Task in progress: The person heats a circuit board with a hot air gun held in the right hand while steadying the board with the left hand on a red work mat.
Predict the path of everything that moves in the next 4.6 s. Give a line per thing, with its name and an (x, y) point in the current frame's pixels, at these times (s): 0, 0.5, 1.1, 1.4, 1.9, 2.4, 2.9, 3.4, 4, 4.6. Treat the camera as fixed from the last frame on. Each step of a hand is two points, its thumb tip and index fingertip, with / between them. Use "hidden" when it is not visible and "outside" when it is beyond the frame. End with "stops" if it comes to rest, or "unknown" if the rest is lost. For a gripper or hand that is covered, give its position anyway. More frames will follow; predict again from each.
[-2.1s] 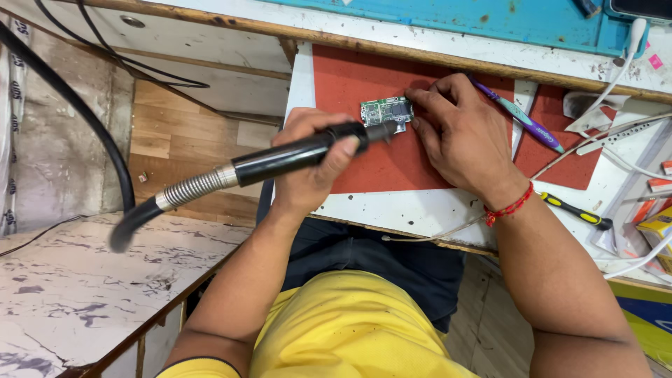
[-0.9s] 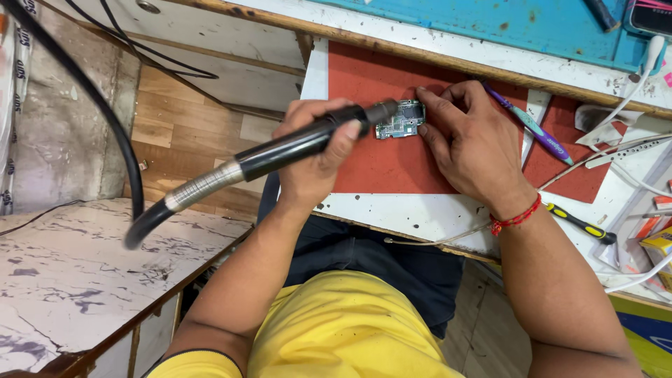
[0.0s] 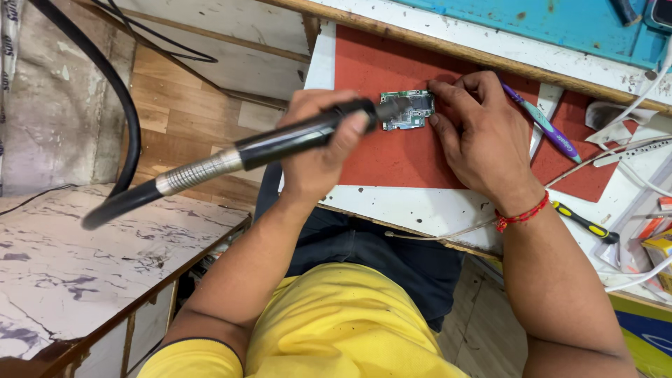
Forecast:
black hot air gun: (298, 136) (299, 136) (308, 140) (312, 143) (311, 143) (304, 140) (304, 137) (295, 133) (311, 138) (298, 134)
left hand: (363, 119)/(351, 100) (365, 122)/(354, 102) (375, 127)/(361, 105) (371, 126)/(357, 104) (372, 125)/(359, 105) (365, 120)/(353, 103) (364, 113)/(350, 97) (365, 114)/(350, 95) (373, 125)/(357, 102) (367, 117)/(350, 97)

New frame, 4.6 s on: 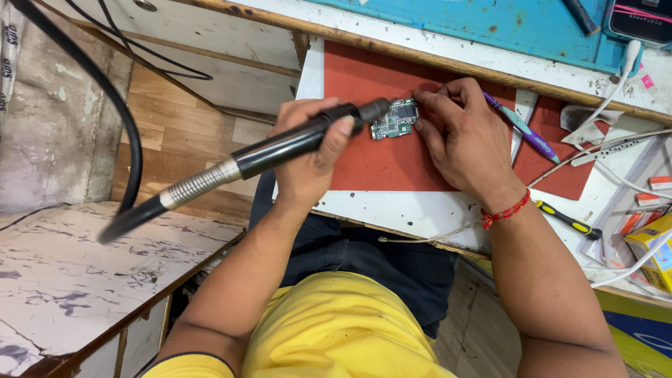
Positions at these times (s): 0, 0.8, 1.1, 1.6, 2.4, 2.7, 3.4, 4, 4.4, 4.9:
black hot air gun: (290, 144) (288, 146) (298, 151) (290, 149) (292, 141) (297, 147) (307, 151) (284, 142) (280, 104) (270, 109)
left hand: (355, 127)/(339, 108) (354, 131)/(341, 113) (354, 136)/(344, 114) (353, 131)/(338, 113) (363, 130)/(346, 110) (358, 128)/(343, 109) (365, 139)/(349, 116) (345, 127)/(339, 114) (340, 90)/(343, 84) (335, 98)/(339, 95)

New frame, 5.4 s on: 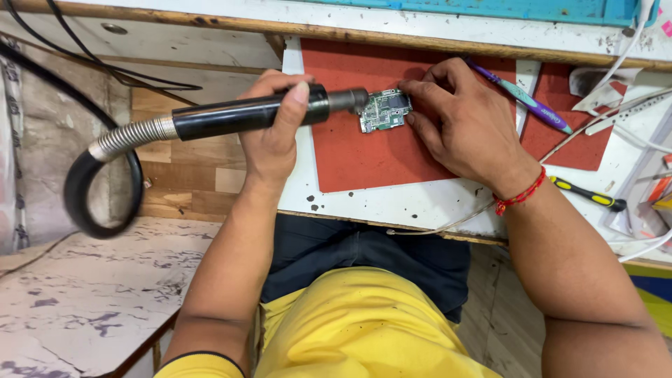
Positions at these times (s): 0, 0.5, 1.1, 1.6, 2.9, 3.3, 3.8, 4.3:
black hot air gun: (248, 114) (253, 118) (262, 123) (265, 125) (254, 115) (266, 128) (261, 123) (252, 122)
left hand: (306, 94)/(312, 88) (314, 98)/(314, 89) (317, 100)/(318, 87) (321, 103)/(320, 89) (317, 100)/(319, 88) (323, 107)/(322, 92) (324, 104)/(323, 90) (318, 105)/(317, 95)
right hand: (409, 119)/(404, 87) (409, 120)/(405, 88) (411, 120)/(409, 86) (410, 120)/(410, 87) (410, 119)/(410, 88) (407, 117)/(408, 88) (411, 113)/(411, 85) (420, 108)/(419, 80)

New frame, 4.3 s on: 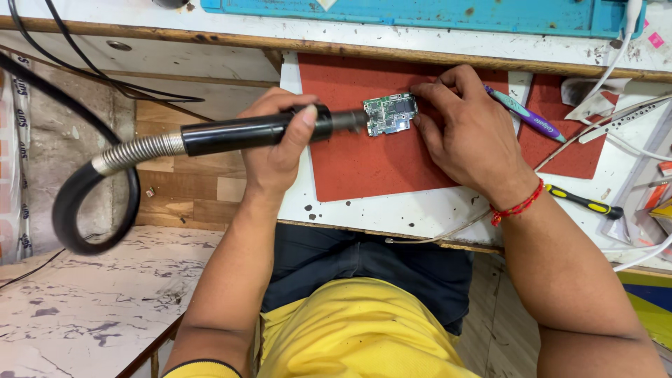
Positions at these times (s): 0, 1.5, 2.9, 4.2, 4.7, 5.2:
black hot air gun: (252, 132) (252, 136) (268, 142) (257, 136) (257, 140) (251, 138)
right hand: (417, 118)/(416, 91) (419, 120)/(417, 91) (404, 128)/(401, 98) (399, 129)/(396, 102) (529, 73)/(634, 13) (462, 121)/(462, 125)

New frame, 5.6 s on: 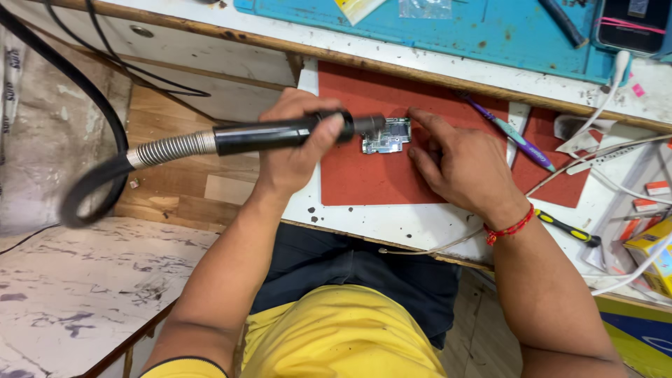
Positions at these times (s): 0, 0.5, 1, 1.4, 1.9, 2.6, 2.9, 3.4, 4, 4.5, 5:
black hot air gun: (277, 133) (284, 136) (287, 137) (291, 144) (291, 140) (282, 131) (287, 138) (297, 137) (295, 137) (296, 136) (295, 142)
left hand: (340, 122)/(336, 108) (347, 127)/(341, 113) (349, 132)/(344, 111) (351, 140)/(345, 115) (350, 132)/(344, 112) (348, 125)/(339, 105) (350, 134)/(344, 112) (359, 132)/(351, 111) (358, 137)/(351, 115) (358, 135)/(353, 115) (355, 130)/(348, 111)
right hand: (414, 153)/(414, 109) (409, 143)/(409, 110) (410, 141)/(408, 111) (413, 137)/(412, 111) (414, 134)/(410, 108) (417, 137)/(414, 110) (418, 136)/(417, 108) (443, 129)/(446, 109) (586, 215)/(609, 203) (421, 136)/(420, 109) (418, 134)/(419, 109)

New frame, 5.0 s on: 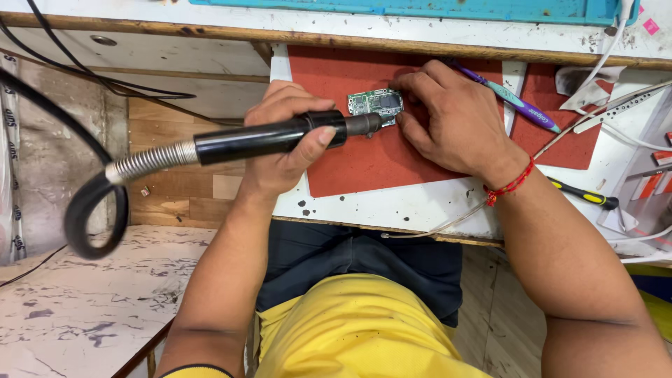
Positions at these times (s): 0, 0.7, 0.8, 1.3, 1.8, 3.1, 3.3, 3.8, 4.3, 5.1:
black hot air gun: (266, 139) (267, 138) (256, 126) (260, 129) (251, 126) (261, 144) (257, 141) (257, 140) (265, 144) (258, 157)
left hand: (326, 119)/(320, 99) (329, 122)/(323, 99) (325, 117)/(319, 95) (329, 123)/(321, 97) (321, 116)/(316, 95) (323, 127)/(318, 104) (320, 126)/(318, 106) (320, 126)/(319, 104) (323, 130)/(324, 108) (326, 142)/(317, 119)
right hand: (401, 115)/(399, 88) (402, 117)/(399, 88) (402, 116)/(399, 87) (401, 116)/(398, 86) (399, 115)/(398, 86) (396, 118)/(393, 88) (395, 118)/(391, 90) (398, 128)/(392, 104) stops

